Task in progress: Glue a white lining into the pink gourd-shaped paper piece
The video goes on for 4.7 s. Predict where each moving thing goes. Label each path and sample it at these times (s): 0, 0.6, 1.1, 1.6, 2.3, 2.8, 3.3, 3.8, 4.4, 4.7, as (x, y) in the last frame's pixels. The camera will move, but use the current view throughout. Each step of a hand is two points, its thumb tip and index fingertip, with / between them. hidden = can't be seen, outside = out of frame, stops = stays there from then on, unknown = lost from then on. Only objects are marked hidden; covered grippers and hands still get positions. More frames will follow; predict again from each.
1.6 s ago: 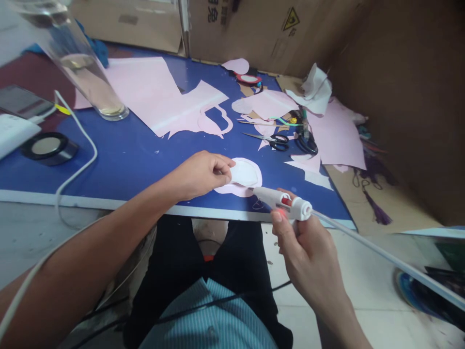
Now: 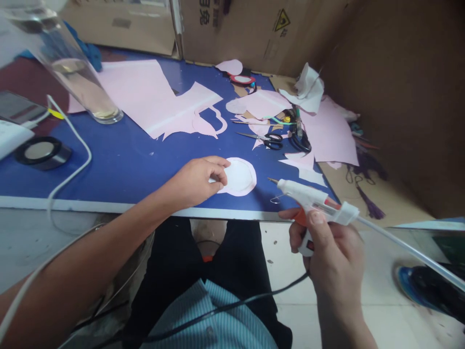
white hot glue gun: (314, 202) (322, 190) (324, 191) (325, 190) (316, 185) (318, 183) (316, 167) stops
left hand: (220, 184)/(226, 189) (244, 217)/(245, 182) (250, 224)/(250, 181) unknown
right hand: (311, 205)/(287, 213) (320, 192)/(295, 200) (321, 195)/(299, 200) (323, 191)/(298, 200) (314, 188)/(290, 196) (318, 185)/(294, 187) (315, 166)/(288, 180) (313, 166)/(289, 178) (311, 168)/(289, 178) (310, 169)/(288, 178)

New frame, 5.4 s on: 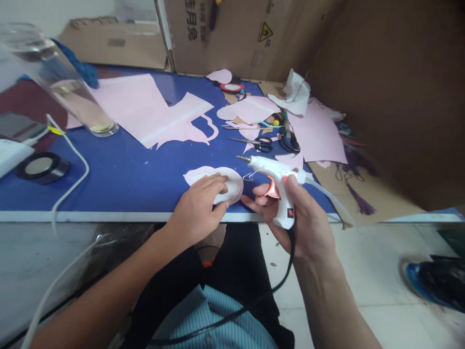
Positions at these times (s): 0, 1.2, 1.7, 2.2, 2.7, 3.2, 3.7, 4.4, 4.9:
white hot glue gun: (280, 177) (277, 177) (273, 206) (271, 197) (269, 192) (268, 190) (268, 185) (265, 203) (263, 202)
left hand: (221, 200)/(229, 195) (220, 196)/(225, 203) stops
right hand: (286, 172)/(261, 189) (280, 174)/(257, 185) (269, 212)/(261, 226) (267, 202)/(262, 221) (264, 197)/(261, 216) (263, 194)/(264, 215) (264, 189)/(266, 213) (261, 210)/(261, 231) (259, 210)/(263, 231)

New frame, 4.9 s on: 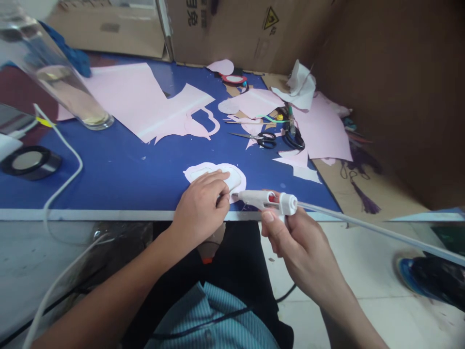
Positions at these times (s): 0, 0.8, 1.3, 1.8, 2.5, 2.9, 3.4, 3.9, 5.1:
white hot glue gun: (268, 201) (292, 203) (301, 201) (306, 199) (315, 199) (314, 197) (314, 195) (321, 193) (173, 119)
left hand: (220, 195)/(227, 202) (216, 195)/(234, 197) (237, 206)/(242, 186) (250, 227)/(245, 183) (251, 221)/(243, 182) (214, 190)/(217, 167) (224, 191)/(228, 170) (241, 198)/(241, 174) (194, 155)/(196, 160)
right hand: (264, 209)/(267, 231) (288, 209)/(278, 233) (296, 207)/(285, 229) (302, 205)/(288, 227) (311, 203)/(297, 222) (307, 201)/(292, 221) (307, 201)/(292, 216) (315, 200)/(297, 217) unknown

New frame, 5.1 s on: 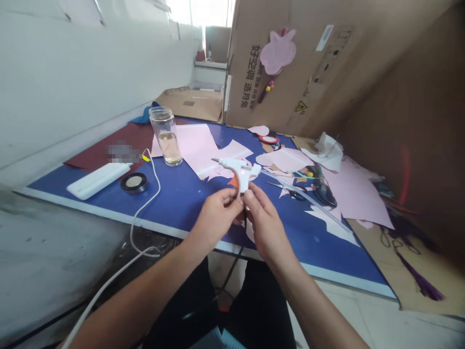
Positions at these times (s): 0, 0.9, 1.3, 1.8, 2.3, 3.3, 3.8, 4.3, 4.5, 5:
white hot glue gun: (240, 172) (221, 143) (209, 150) (203, 159) (198, 165) (196, 163) (195, 164) (192, 167) stops
pink gourd-shaped paper with white lining: (247, 223) (247, 223) (247, 223) (247, 223) (247, 223) (244, 237) (259, 240) (294, 229) (305, 204) (257, 166)
left hand: (252, 198)/(248, 200) (218, 144)/(218, 145) (207, 153)/(206, 154) (196, 164)/(197, 164) (192, 172)/(193, 170) (177, 175)/(179, 162) (174, 177)/(171, 166) (186, 186)/(184, 177) (227, 185)/(235, 184) (250, 155)/(254, 144)

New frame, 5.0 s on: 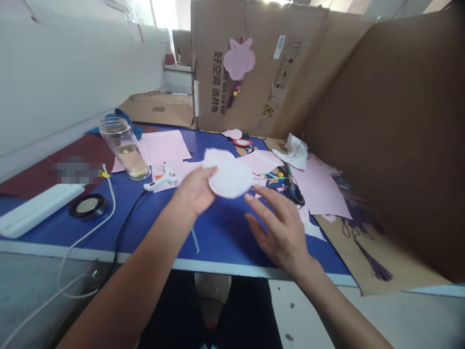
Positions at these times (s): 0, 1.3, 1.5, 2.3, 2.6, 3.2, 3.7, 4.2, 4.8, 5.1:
pink gourd-shaped paper with white lining: (228, 174) (187, 152) (188, 151) (180, 150) (191, 151) (239, 175) (247, 192) (240, 180) stops
pink gourd-shaped paper outline ring: hidden (215, 184) (216, 184) (213, 187) (213, 185) (245, 198) (249, 197) (243, 185) stops
left hand: (217, 166)/(221, 154) (181, 150)/(173, 139) (181, 150)/(173, 140) (174, 150)/(168, 145) (185, 149)/(179, 145) (243, 167)/(243, 165) (255, 175)/(254, 179) (242, 171)/(243, 167) (234, 161)/(236, 165) (236, 163)/(240, 166)
right hand: (254, 213)/(246, 197) (215, 170)/(217, 167) (216, 169)/(216, 163) (209, 173)/(204, 174) (227, 169)/(224, 172) (248, 180)/(246, 179) (253, 178)/(249, 174) (257, 169)/(257, 168) (253, 170)/(260, 172) (252, 171)/(257, 173)

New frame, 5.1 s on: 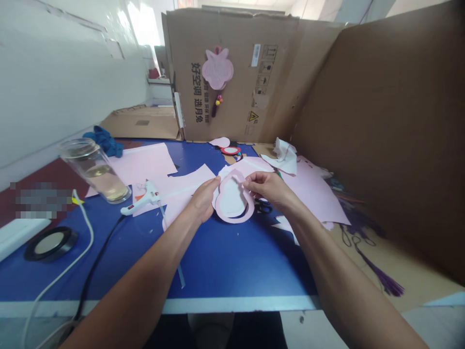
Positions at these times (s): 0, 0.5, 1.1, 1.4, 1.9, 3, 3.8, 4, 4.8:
pink gourd-shaped paper with white lining: (232, 194) (232, 196) (233, 198) (233, 198) (233, 198) (232, 199) (231, 200) (231, 201) (233, 204)
left hand: (223, 176)/(227, 179) (224, 176)/(234, 180) (235, 183)/(236, 186) (236, 183)/(237, 188) (235, 183)/(236, 188) (232, 180)/(231, 188) (232, 182)/(229, 189) stops

